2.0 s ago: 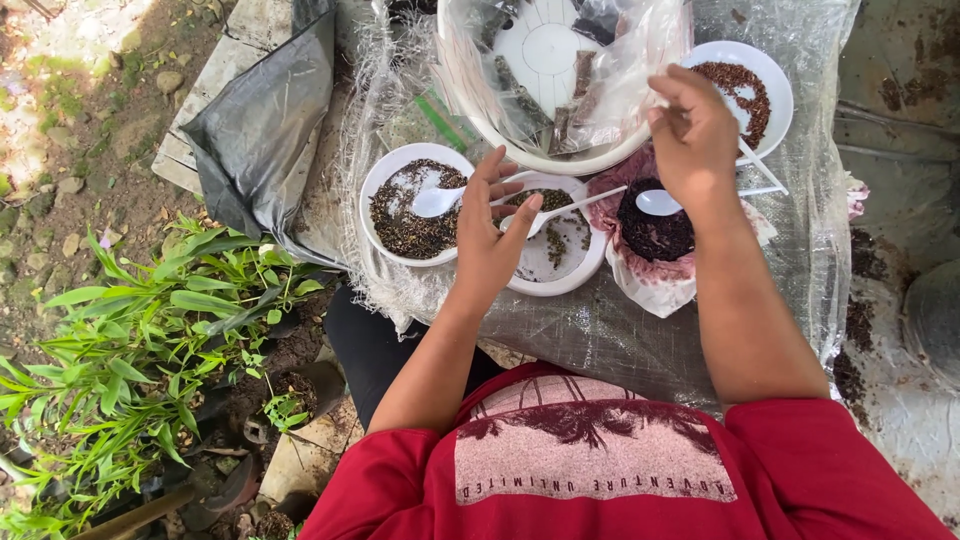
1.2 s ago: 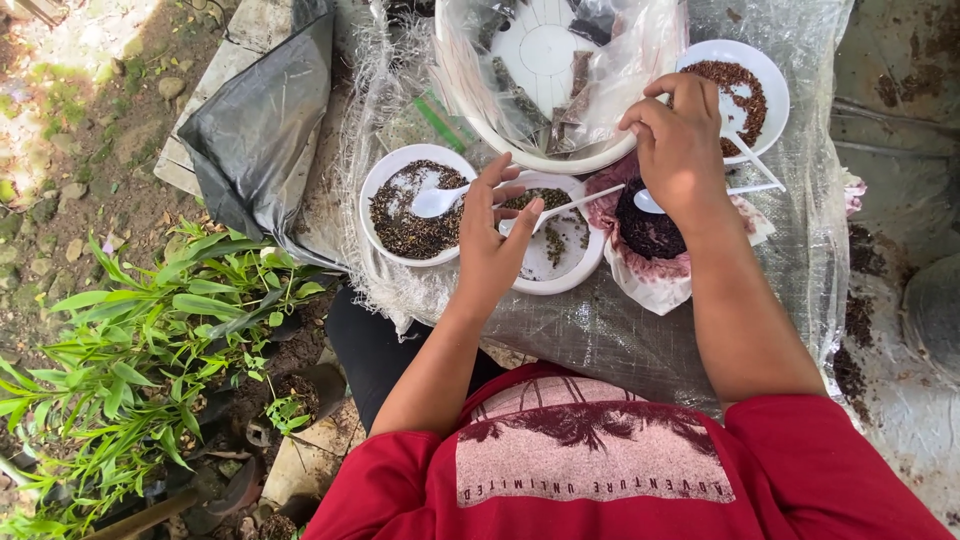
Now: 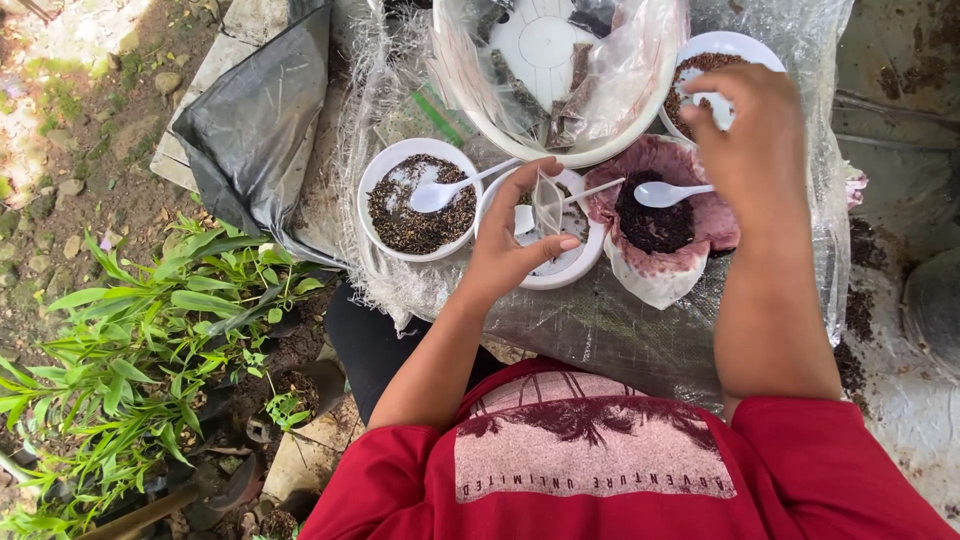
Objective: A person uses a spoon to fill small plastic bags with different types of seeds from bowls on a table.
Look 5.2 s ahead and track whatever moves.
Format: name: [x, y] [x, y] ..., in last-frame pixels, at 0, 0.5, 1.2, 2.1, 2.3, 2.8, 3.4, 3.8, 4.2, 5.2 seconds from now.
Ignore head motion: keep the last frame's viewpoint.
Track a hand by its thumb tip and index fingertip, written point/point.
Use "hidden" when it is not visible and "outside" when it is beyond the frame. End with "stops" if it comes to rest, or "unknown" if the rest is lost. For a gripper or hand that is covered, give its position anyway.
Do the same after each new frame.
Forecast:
white plastic spoon: [708, 108] [722, 115] [718, 120] [573, 181] [575, 180] [673, 116] [695, 120] [712, 123] stops
small clear plastic bag: [547, 207] [560, 209] [563, 212] [538, 201] [539, 198] [529, 197] [520, 199] [546, 200] [546, 200] [609, 101]
left hand: [576, 238]/[552, 162] [587, 241]/[566, 171] [588, 246]/[568, 175] [576, 215]/[522, 170] [577, 215]/[523, 171] [569, 212]/[521, 159] [550, 220]/[520, 160] [579, 222]/[538, 157] [546, 197]/[548, 185] [473, 206]/[486, 195]
right hand: [679, 109]/[682, 90] [738, 135]/[738, 129] [741, 129]/[734, 126] [613, 183]/[604, 178] [613, 182]/[607, 173] [703, 123]/[696, 114] [646, 123]/[636, 112] [541, 197]/[546, 155] [556, 190]/[557, 157] [662, 113]/[628, 95]

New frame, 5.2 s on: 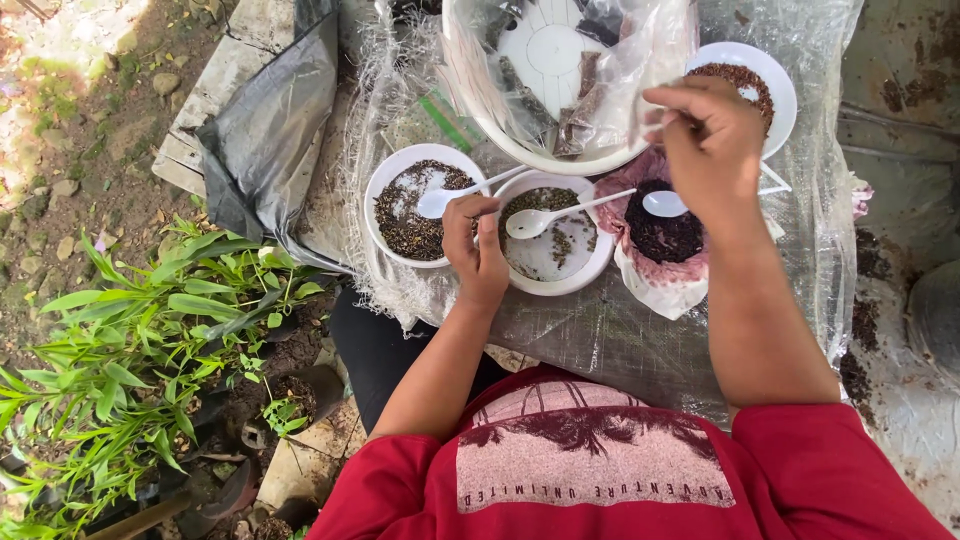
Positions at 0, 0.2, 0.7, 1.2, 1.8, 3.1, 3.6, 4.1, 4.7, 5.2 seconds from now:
white plastic spoon: [774, 175] [774, 175] [774, 175] [774, 175] [774, 175] [774, 175] [774, 175] [774, 175] [774, 175] [715, 120]
small clear plastic bag: [622, 112] [595, 105] hidden hidden hidden hidden hidden hidden hidden hidden
small clear plastic bag: hidden hidden hidden hidden [686, 22] [577, 196] [574, 210] [579, 215] [574, 207] [563, 200]
left hand: [485, 215]/[497, 205] [485, 222]/[499, 211] [491, 226]/[509, 215] [493, 229]/[510, 221] [496, 229]/[511, 221] [600, 220]/[562, 158] [610, 224]/[566, 173] [605, 218]/[574, 172] [598, 213]/[562, 171] [584, 220]/[551, 165]
right hand: [675, 125]/[642, 107] [614, 127]/[611, 89] [544, 152]/[557, 166] [582, 76]/[612, 131] [705, 17]/[708, 37] [587, 199]/[600, 203] [594, 201]/[587, 199] [592, 212]/[592, 214] [609, 192]/[580, 202] [716, 126]/[731, 118]

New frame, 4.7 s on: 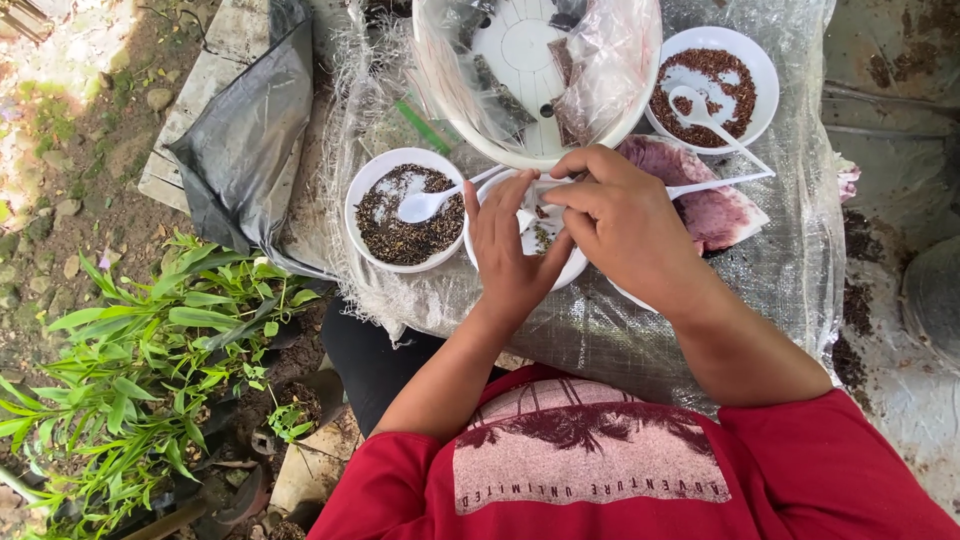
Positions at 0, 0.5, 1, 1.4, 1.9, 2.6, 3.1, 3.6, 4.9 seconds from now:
white plastic spoon: [710, 123] [693, 110] [704, 98] [584, 166] [643, 89] [704, 117] stops
small clear plastic bag: [543, 210] [533, 203] [544, 204] [532, 198] [510, 191] [508, 188] [522, 170] [518, 154] [569, 115]
left hand: [571, 214]/[529, 175] [555, 223]/[520, 168] [572, 222]/[528, 167] [563, 212]/[519, 167] [532, 209]/[490, 157] [523, 208]/[493, 152] [537, 215]/[477, 150] [512, 199]/[487, 162] [482, 213]/[478, 191]
right hand: [576, 194]/[547, 205] [694, 116]/[709, 107] [730, 110]/[735, 102] [623, 167]/[615, 150] [668, 104]/[671, 85] [567, 193]/[569, 152] [533, 181]/[526, 174] [525, 201]/[522, 179] [581, 132]/[563, 100]

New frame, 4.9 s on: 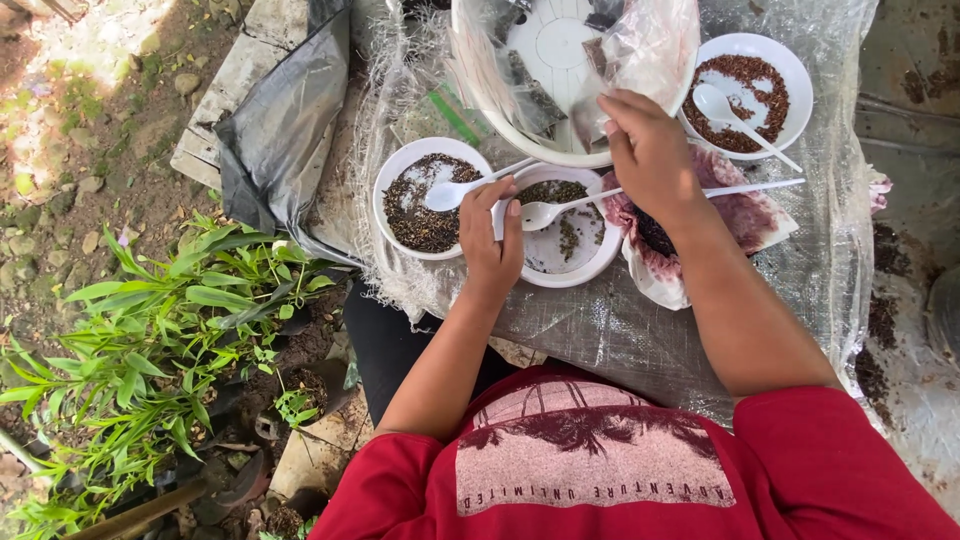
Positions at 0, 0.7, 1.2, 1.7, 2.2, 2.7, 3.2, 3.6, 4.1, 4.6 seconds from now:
small clear plastic bag: hidden hidden hidden hidden hidden [455, 92] [498, 181] [497, 193] [485, 205] [461, 202]
left hand: [512, 203]/[510, 181] [505, 201]/[502, 181] [509, 206]/[508, 184] [517, 146]/[501, 111] [457, 75]/[437, 70] [462, 87]/[455, 77] [500, 182]/[475, 141] [502, 209]/[498, 172] [520, 214]/[482, 164] [492, 211]/[446, 172]
right hand: [615, 129]/[599, 97] [604, 203]/[553, 173] [737, 388]/[632, 358] [732, 416]/[613, 420] [815, 414]/[688, 470] [718, 203]/[655, 300] [495, 183]/[513, 164] [505, 190]/[501, 198] [503, 193]/[488, 191] [470, 195]/[466, 199]

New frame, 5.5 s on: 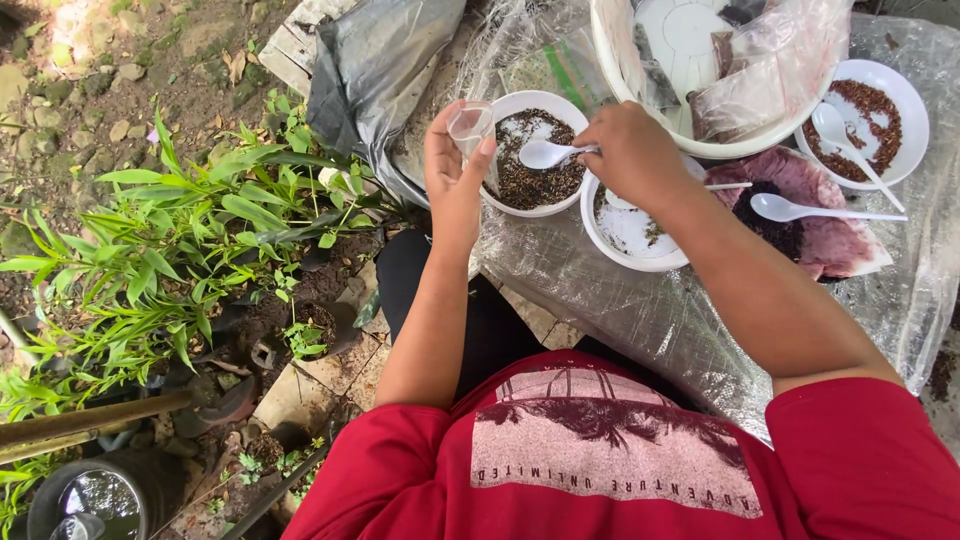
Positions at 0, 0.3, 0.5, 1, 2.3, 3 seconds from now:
white plastic spoon: [557, 152] [557, 157] [552, 127] [517, 124] [561, 123] [577, 99]
small clear plastic bag: [473, 135] [462, 139] [450, 143] [457, 148] [532, 149] [528, 132]
left hand: [488, 140]/[462, 106] [475, 143]/[456, 111] [462, 147]/[448, 116] [466, 151]/[453, 120] [563, 147]/[525, 109] [553, 144]/[519, 104]
right hand: [578, 162]/[575, 145] [573, 164]/[572, 148] [568, 136]/[572, 132] [546, 129]/[537, 122] [600, 119]/[597, 118] [601, 115]/[599, 98]

